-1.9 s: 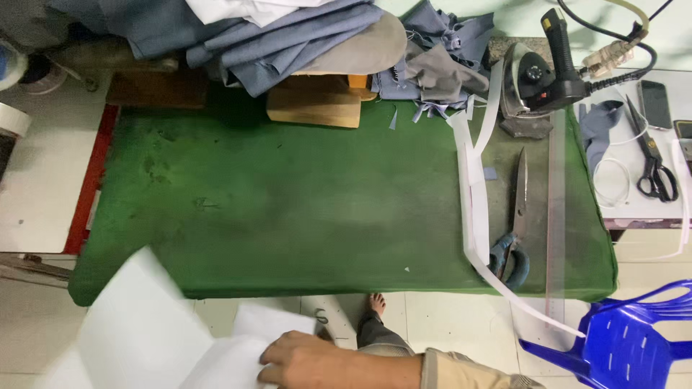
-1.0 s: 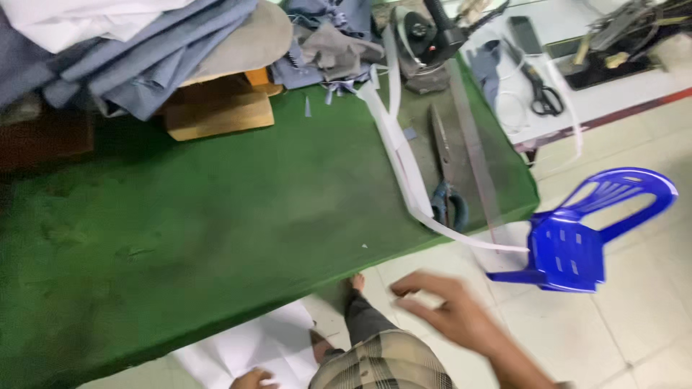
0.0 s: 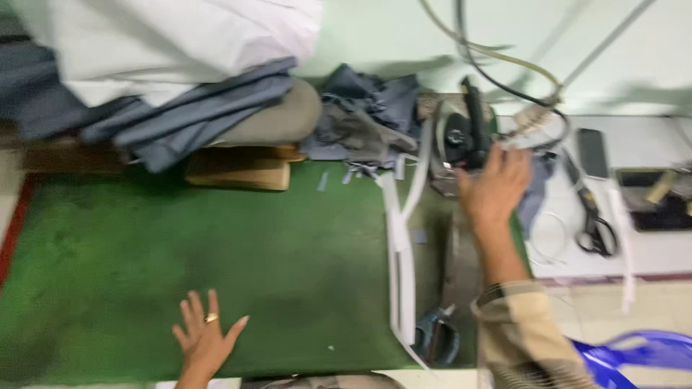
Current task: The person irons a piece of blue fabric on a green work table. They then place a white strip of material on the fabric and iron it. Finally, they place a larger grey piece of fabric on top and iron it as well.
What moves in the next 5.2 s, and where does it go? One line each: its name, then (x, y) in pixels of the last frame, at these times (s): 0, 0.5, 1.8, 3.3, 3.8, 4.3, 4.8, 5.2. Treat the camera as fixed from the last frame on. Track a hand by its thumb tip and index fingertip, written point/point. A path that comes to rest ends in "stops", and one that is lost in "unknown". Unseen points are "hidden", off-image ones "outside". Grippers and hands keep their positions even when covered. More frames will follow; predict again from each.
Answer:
blue-handled tailor's scissors: (443, 303) (443, 303) (443, 303) (443, 303) (443, 303) (443, 303) (443, 303) (449, 279)
bunch of white interfacing strips: (400, 243) (400, 243) (405, 243) (114, 210) (89, 204) (127, 192) stops
small white trimmings: hidden hidden hidden (329, 215) (326, 214) (333, 187) (307, 176) (305, 163)
left hand: (244, 318)/(208, 291) (243, 320)/(210, 292) (221, 288)/(226, 279) (117, 221)/(103, 221) (120, 237)/(47, 230) (208, 322)/(172, 297) (227, 312)/(202, 282) (230, 310)/(202, 278)
right hand: (459, 171)/(497, 145) (454, 167)/(494, 139) (392, 238)/(427, 227) (275, 320)/(282, 283) (309, 259)/(317, 234) (313, 207)/(340, 190) (320, 208)/(328, 184) (438, 281)/(456, 291)

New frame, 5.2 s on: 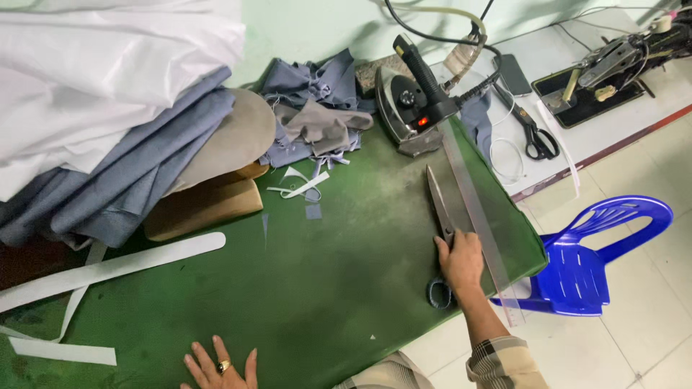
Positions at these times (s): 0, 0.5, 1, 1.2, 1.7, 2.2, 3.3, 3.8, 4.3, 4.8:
blue-handled tailor's scissors: (446, 232) (433, 190) (443, 202) stops
grey fabric scrap: (322, 126) (322, 126) (308, 134) (336, 185) (361, 199) stops
small blue fabric piece: hidden hidden hidden (288, 79) (284, 78) outside (337, 300) (329, 241) stops
frayed blue fabric piece: hidden hidden hidden (303, 146) (303, 146) (303, 146) (303, 146) (297, 148) (302, 251) (301, 260)
left hand: (256, 354)/(212, 337) (270, 296)/(237, 277) (269, 299)/(236, 279) (271, 298)/(237, 279) (270, 302)/(237, 282) (268, 301)/(236, 284) (315, 325)/(310, 310) (292, 326)/(264, 295) (271, 304)/(250, 289) (313, 324)/(291, 294)
right hand: (437, 238)/(454, 239) (422, 196)/(428, 179) (320, 137)/(315, 140) (337, 215)/(326, 207) (287, 86)/(288, 65) outside (351, 249)/(361, 258) (299, 180)/(296, 174) (322, 309)/(314, 290) (308, 121)/(300, 109)

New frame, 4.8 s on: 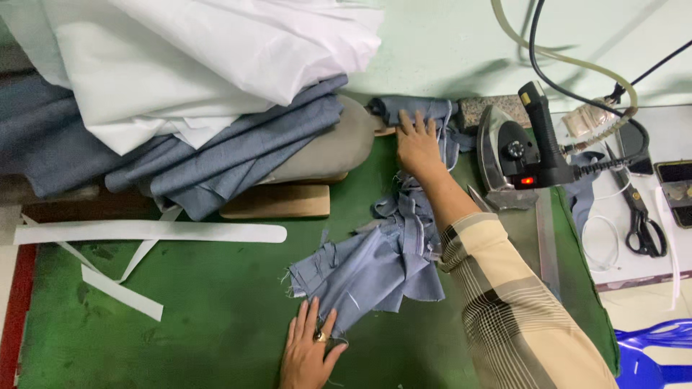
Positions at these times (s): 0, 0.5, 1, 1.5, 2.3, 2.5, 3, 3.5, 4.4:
long tapered blue fabric piece: (411, 110) (502, 253) (358, 343) (310, 336) (308, 326) (309, 327) (320, 325) (330, 324) (284, 345)
frayed blue fabric piece: (351, 276) (365, 245) (367, 243) (382, 201) (426, 141) stops
left hand: (346, 344)/(333, 307) (381, 290)/(385, 261) (320, 313)/(336, 307) (277, 367)/(275, 361) (280, 342)/(276, 336) (295, 343)/(294, 335) (266, 363)/(252, 344) (243, 376)/(222, 351) outside
right hand: (403, 140)/(397, 125) (545, 242)/(541, 202) (389, 315)/(391, 280) (409, 213)/(405, 198) (383, 305)/(385, 305) (320, 354)/(330, 336) (365, 330)/(368, 327) (419, 320)/(423, 320) (436, 334)/(456, 349)

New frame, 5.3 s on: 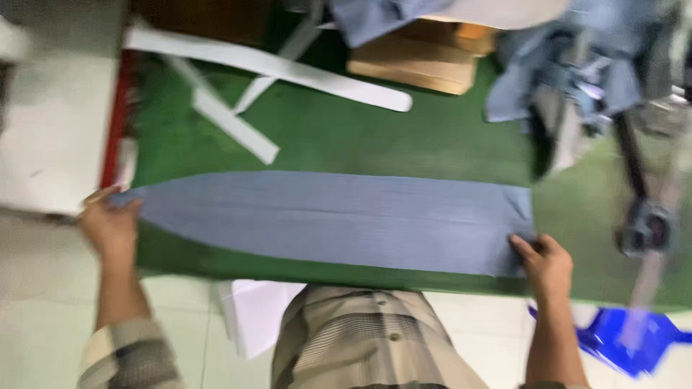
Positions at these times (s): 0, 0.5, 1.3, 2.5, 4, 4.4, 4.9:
steam iron: (673, 59) (673, 59) (673, 59) (673, 59) (517, 236) (418, 235) (281, 225)
long tapered blue fabric piece: (335, 221) (336, 213) (374, 215) stops
clear plastic ruler: (651, 265) (651, 265) (651, 265) outside outside stops
left hand: (141, 199)/(117, 188) (313, 223)/(286, 187) (429, 222)/(414, 187) (512, 225)/(493, 186) (431, 219)/(415, 190) (339, 217)/(318, 191) (191, 219)/(166, 200)
right hand: (513, 238)/(529, 258) (518, 206)/(527, 212) (499, 213)/(529, 184) outside (529, 246)/(550, 237) (401, 253)/(427, 240) (221, 235)/(259, 225)

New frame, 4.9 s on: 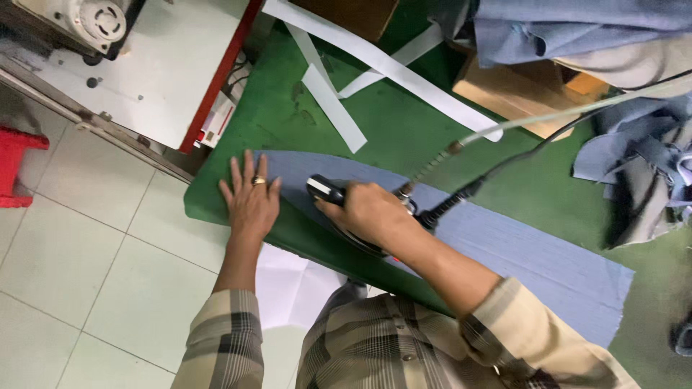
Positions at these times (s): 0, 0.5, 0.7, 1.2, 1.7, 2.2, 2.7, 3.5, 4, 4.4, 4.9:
steam iron: (357, 214) (267, 172) (297, 187) (402, 209) (457, 237) (552, 271) (644, 325) (634, 309) (610, 291) (572, 327) (566, 292)
left hand: (279, 181)/(263, 157) (243, 203)/(222, 180) (260, 202)/(238, 176) (354, 211)/(338, 179) (399, 221)/(385, 186) (434, 231)/(420, 194) (432, 232)/(419, 196) (437, 232)/(421, 196) (459, 254)/(452, 215) (453, 254)/(447, 214) (439, 241)/(427, 204)
right hand: (319, 203)/(348, 207) (218, 164)/(250, 167) (250, 177)/(280, 179) (369, 186)/(395, 191) (434, 208)/(456, 220) (553, 232)/(564, 257) (666, 288)/(664, 323) (632, 306)/(646, 309) (599, 306)/(614, 293) (561, 352)/(566, 335) (563, 301)/(567, 289)

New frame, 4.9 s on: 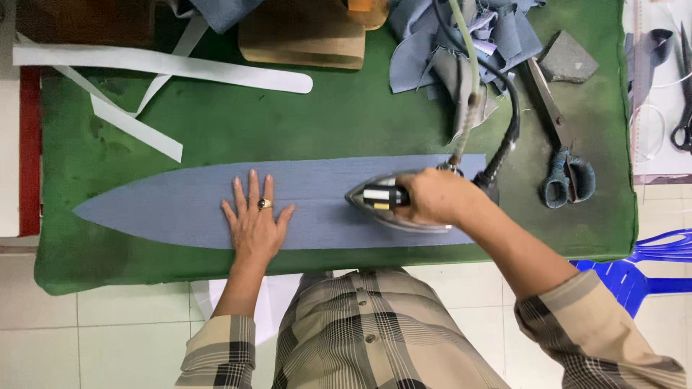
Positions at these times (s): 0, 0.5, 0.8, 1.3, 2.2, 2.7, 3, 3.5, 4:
steam iron: (405, 202) (353, 201) (298, 201) (193, 211) (227, 209) (392, 195) (474, 193) (486, 174) (393, 200)
left hand: (293, 208)/(269, 178) (247, 208)/(219, 184) (205, 211)/(175, 191) (150, 225)/(114, 211) (179, 220)/(140, 202) (331, 216)/(308, 184) (383, 228)/(368, 192) (430, 263)/(430, 224) (268, 206)/(240, 181)
right hand: (396, 213)/(403, 199) (333, 220)/(347, 202) (246, 226)/(282, 201) (138, 225)/(178, 209) (190, 219)/(220, 202) (370, 178)/(396, 177) (462, 169)/(483, 178) (469, 160)/(485, 160) (366, 212)/(386, 195)

